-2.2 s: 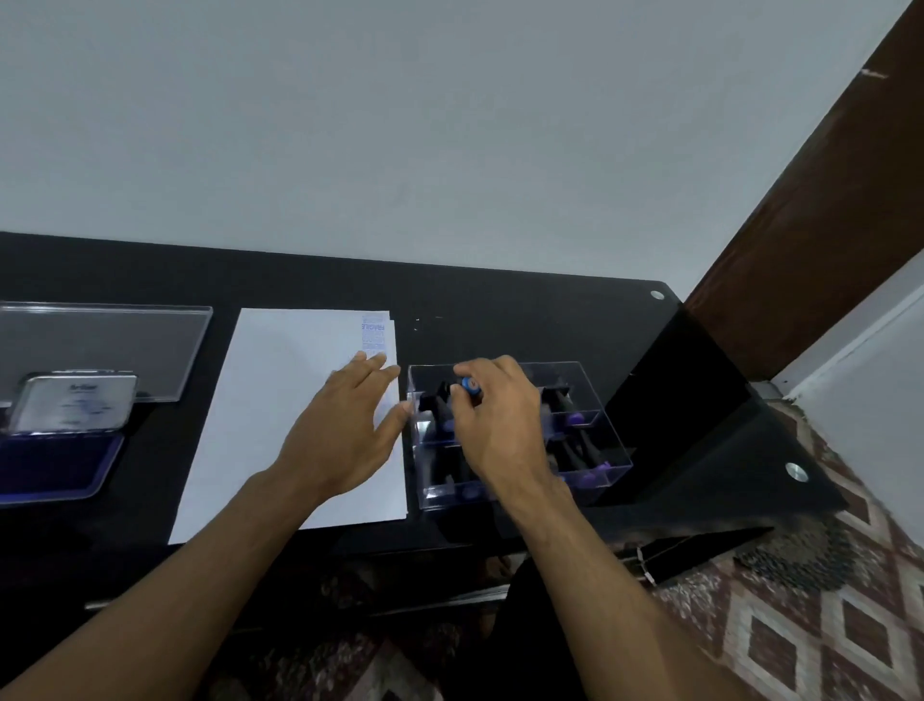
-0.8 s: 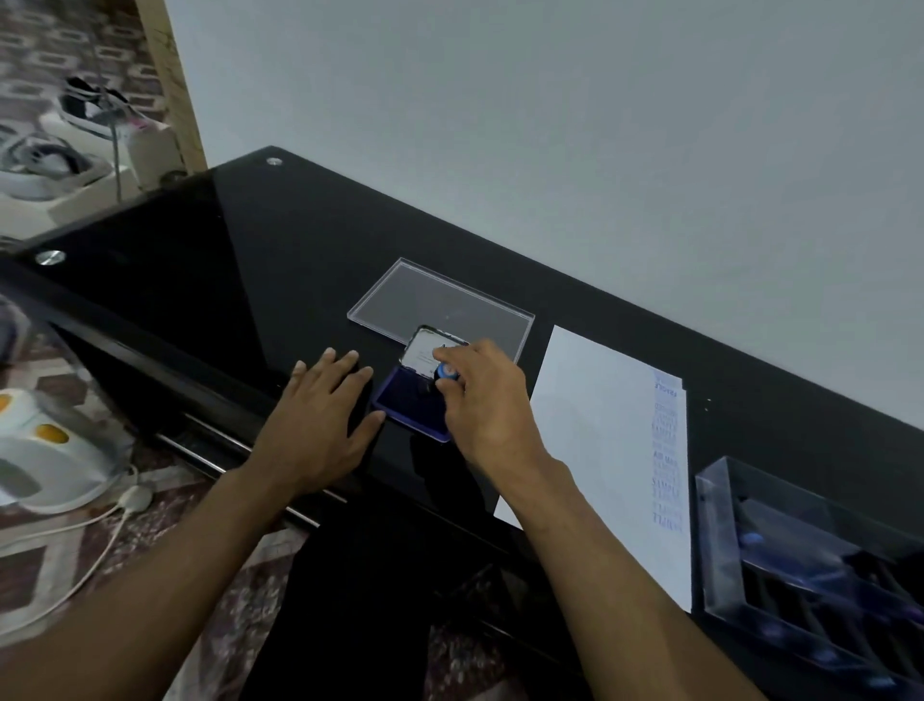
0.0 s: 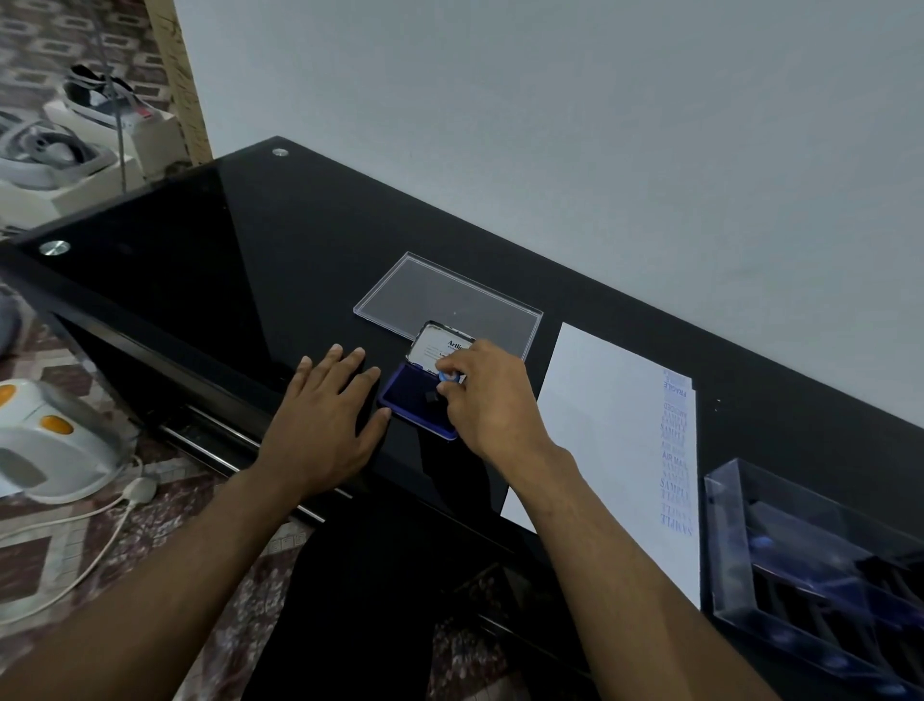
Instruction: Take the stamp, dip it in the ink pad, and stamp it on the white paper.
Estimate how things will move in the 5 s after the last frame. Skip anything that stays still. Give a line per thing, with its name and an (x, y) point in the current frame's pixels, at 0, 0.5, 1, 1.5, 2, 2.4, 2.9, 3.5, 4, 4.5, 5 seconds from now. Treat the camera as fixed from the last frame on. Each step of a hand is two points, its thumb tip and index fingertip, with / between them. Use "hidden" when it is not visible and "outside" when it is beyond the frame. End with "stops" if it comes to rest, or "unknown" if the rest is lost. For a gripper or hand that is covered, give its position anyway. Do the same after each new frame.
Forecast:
black stamp with blue cap: (440, 386) (440, 385) (440, 384) (441, 383) (532, 409) (668, 488) (719, 530) (700, 531) (693, 529) stops
left hand: (386, 408)/(372, 369) (385, 408)/(371, 370) (386, 409)/(371, 371) (386, 408)/(373, 370) (463, 410)/(450, 363) (605, 478)/(593, 422) (660, 508)/(643, 454) (640, 505)/(630, 460) stops
right hand: (445, 384)/(440, 364) (449, 380)/(444, 367) (446, 379)/(441, 368) (447, 381)/(441, 362) (536, 409)/(533, 382) (677, 481)/(677, 453) (726, 526)/(732, 498) (706, 526)/(710, 497) (694, 523)/(699, 498) stops

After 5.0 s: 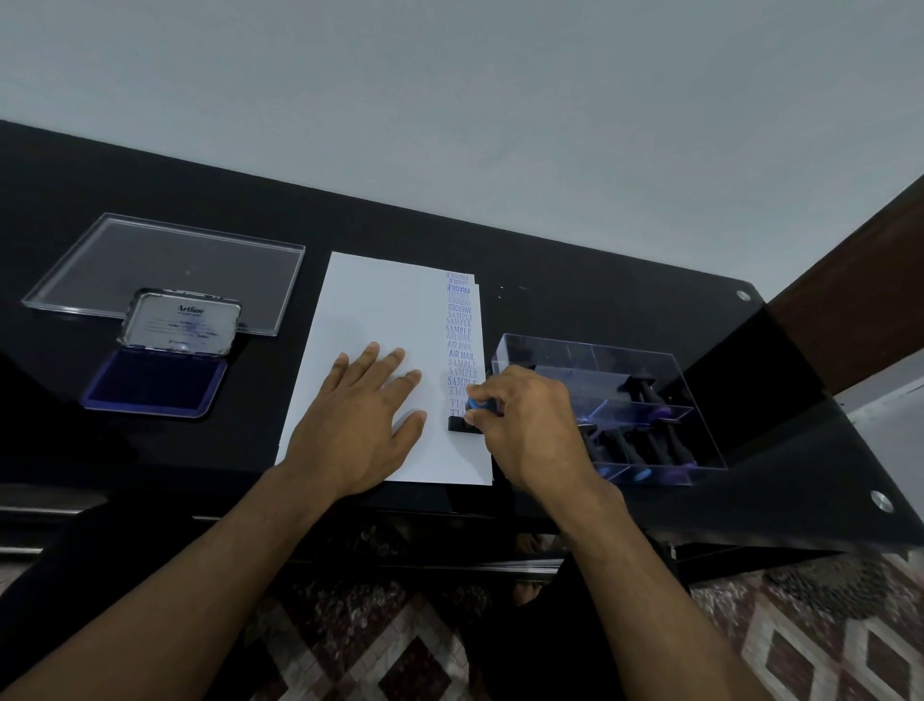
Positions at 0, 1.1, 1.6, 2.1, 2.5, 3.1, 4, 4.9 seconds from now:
black stamp with blue cap: (466, 413) (468, 413) (475, 405) (504, 386) (503, 387) (475, 381) (167, 342) (132, 363)
left hand: (421, 407)/(416, 369) (419, 408)/(414, 370) (420, 409)/(414, 370) (419, 408)/(415, 370) (420, 409)/(415, 370) (405, 398)/(396, 354) (97, 405)/(72, 349) (83, 411)/(66, 370)
right hand: (470, 404)/(471, 385) (471, 402)/(472, 383) (482, 396)/(481, 378) (525, 376)/(530, 363) (525, 378)/(529, 364) (493, 369)/(498, 354) (175, 335)/(172, 316) (124, 354)/(124, 328)

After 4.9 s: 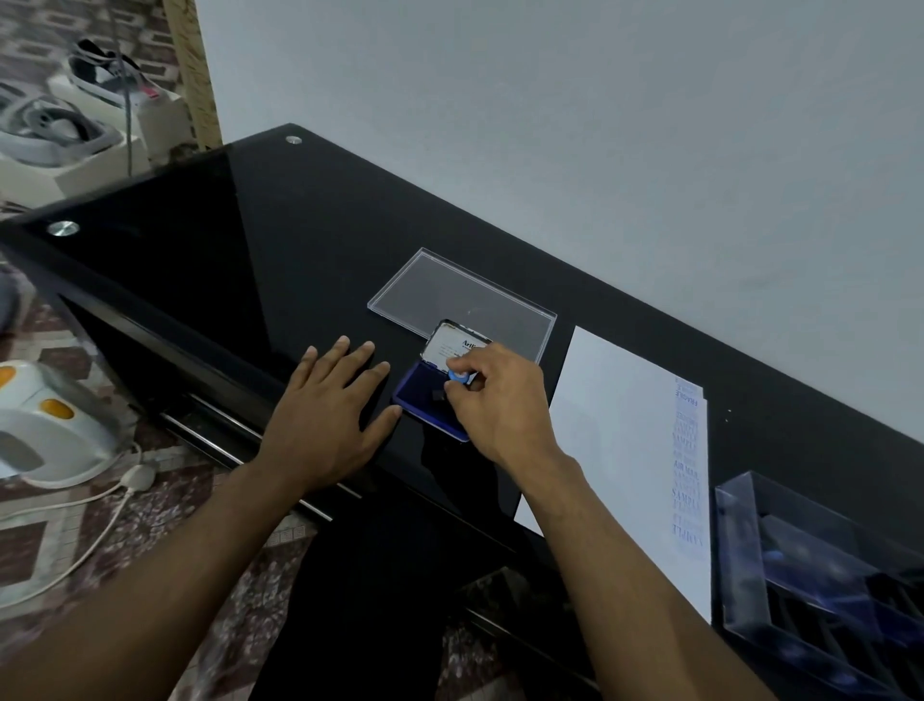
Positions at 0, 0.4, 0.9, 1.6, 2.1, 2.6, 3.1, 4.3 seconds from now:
black stamp with blue cap: (449, 386) (448, 385) (447, 383) (531, 410) (702, 521) (735, 548) (711, 555) (708, 556)
left hand: (397, 407)/(382, 365) (398, 405)/(382, 363) (397, 404)/(382, 362) (476, 419)/(458, 368) (645, 510)/(631, 449) (672, 520)/(658, 469) stops
right hand: (450, 378)/(452, 356) (452, 376)/(453, 355) (450, 375)/(452, 353) (535, 407)/(535, 385) (718, 512)/(721, 493) (747, 540)/(751, 519) (721, 548)/(721, 527) (716, 547)/(719, 526)

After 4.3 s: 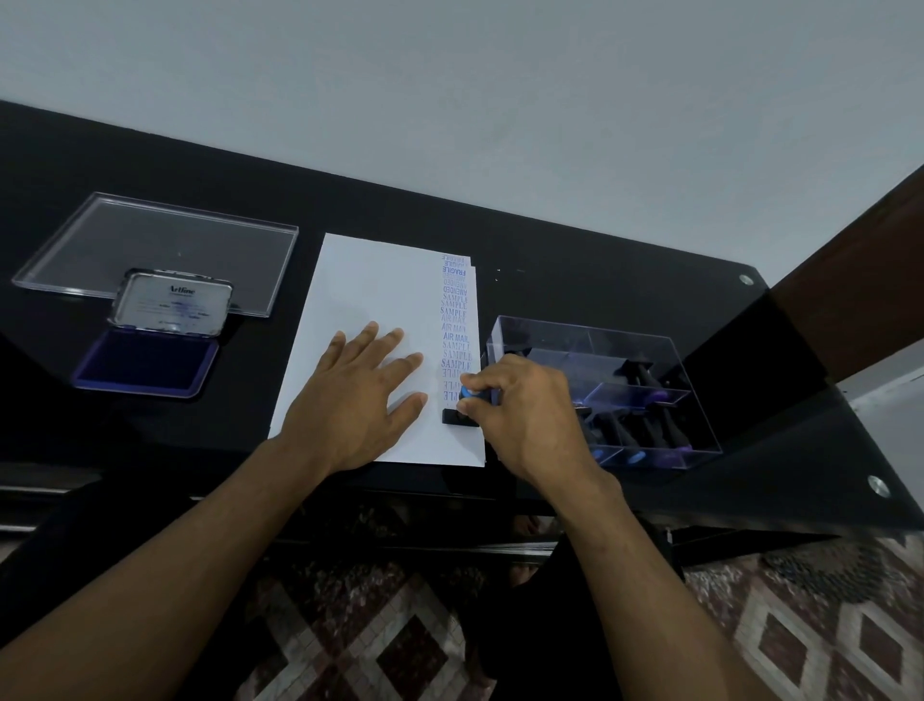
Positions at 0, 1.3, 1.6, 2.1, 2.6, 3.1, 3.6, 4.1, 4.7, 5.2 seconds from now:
black stamp with blue cap: (461, 406) (490, 377) (511, 370) (511, 372) (511, 370) (425, 345) (206, 319) (104, 322) (120, 336) (121, 339)
left hand: (424, 390)/(418, 349) (420, 390)/(417, 351) (422, 390)/(418, 352) (421, 391)/(417, 353) (421, 391)/(417, 353) (349, 377)/(339, 325) (136, 386)/(118, 331) (79, 395)/(41, 335) (78, 393)/(61, 347) (81, 393)/(59, 348)
right hand: (463, 395)/(466, 376) (505, 366)/(509, 351) (536, 363)/(539, 354) (537, 364)/(538, 355) (536, 362)/(538, 352) (449, 332)/(450, 313) (221, 317)/(214, 294) (105, 315)/(100, 287) (115, 332)/(115, 304) (113, 334)/(116, 304)

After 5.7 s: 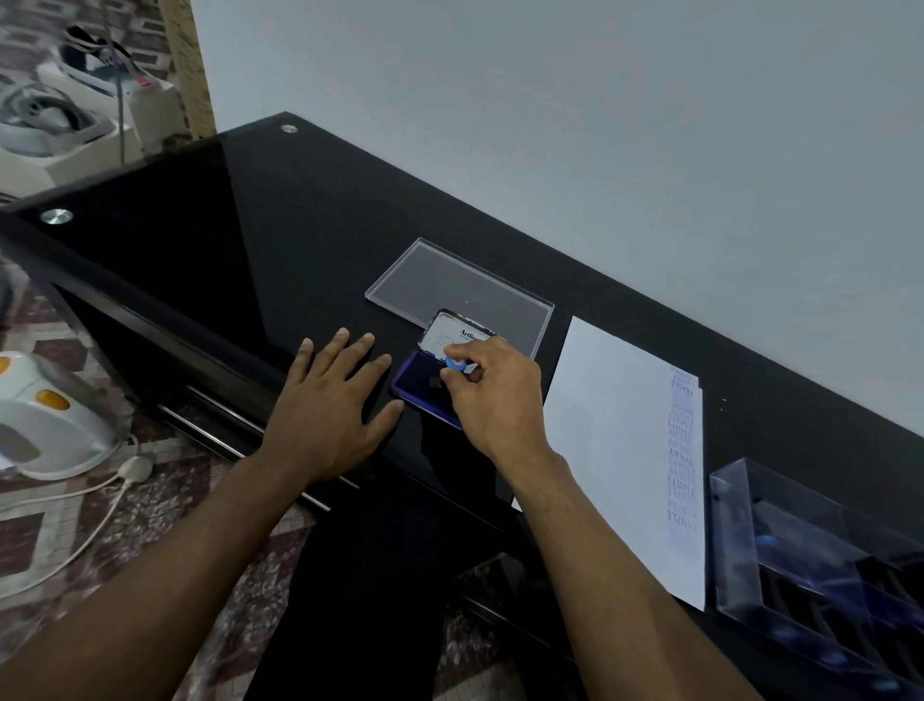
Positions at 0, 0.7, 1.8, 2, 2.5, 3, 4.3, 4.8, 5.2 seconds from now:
black stamp with blue cap: (446, 370) (471, 367) (767, 562) (752, 565) (727, 563) (721, 561) stops
left hand: (398, 398)/(382, 355) (410, 396)/(391, 341) (670, 520)/(657, 459) (662, 520)/(643, 461) (659, 517)/(641, 461) (660, 515)/(640, 460) (665, 517)/(641, 460) (660, 517)/(640, 461) (657, 516)/(639, 460)
right hand: (447, 366)/(449, 344) (473, 366)/(479, 342) (757, 547)/(766, 521) (739, 552)/(750, 526) (714, 549)/(722, 524) (709, 546)/(714, 527) (702, 540)/(705, 527) stops

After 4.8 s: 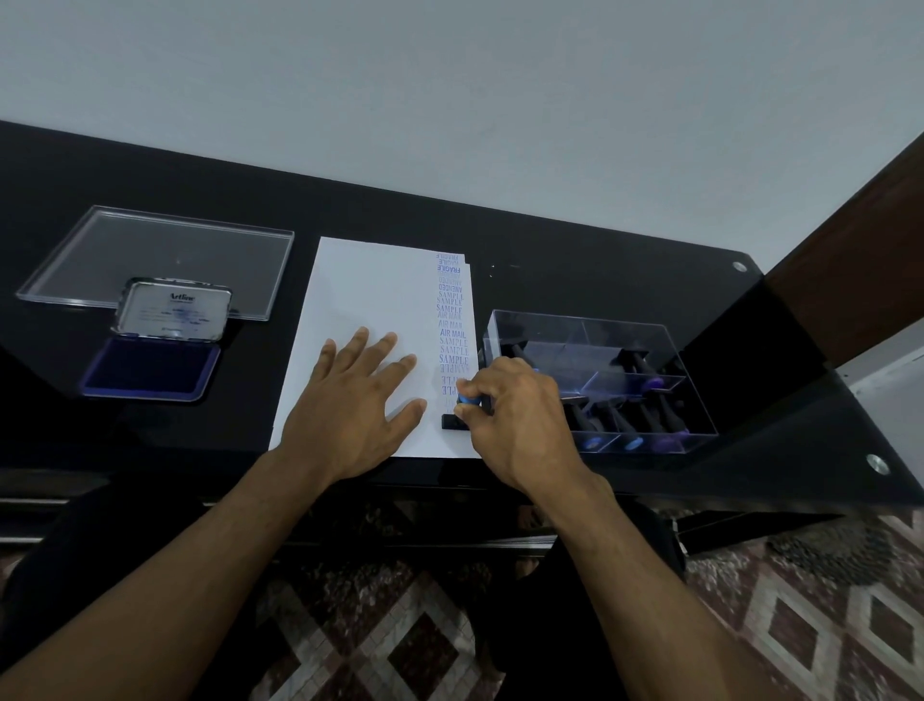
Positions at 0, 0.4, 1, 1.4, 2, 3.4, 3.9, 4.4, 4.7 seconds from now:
black stamp with blue cap: (461, 411) (462, 411) (505, 380) (505, 382) (561, 356) (603, 358) (615, 371) stops
black stamp with blue cap: (513, 351) (513, 351) (513, 351) (513, 351) (513, 351) (513, 351) (513, 351) (517, 350) (537, 345)
left hand: (421, 396)/(410, 352) (420, 396)/(409, 352) (422, 394)/(411, 352) (420, 396)/(410, 353) (485, 365)/(472, 322) (580, 353)/(576, 315) (496, 337)/(483, 306) (465, 364)/(453, 338) (465, 365)/(454, 336)
right hand: (459, 401)/(460, 390) (460, 399)/(461, 393) (522, 366)/(528, 354) (524, 368)/(527, 357) (585, 344)/(592, 334) (630, 357)/(620, 373) (535, 351)/(531, 346) (515, 342)/(526, 384) (539, 345)/(528, 334)

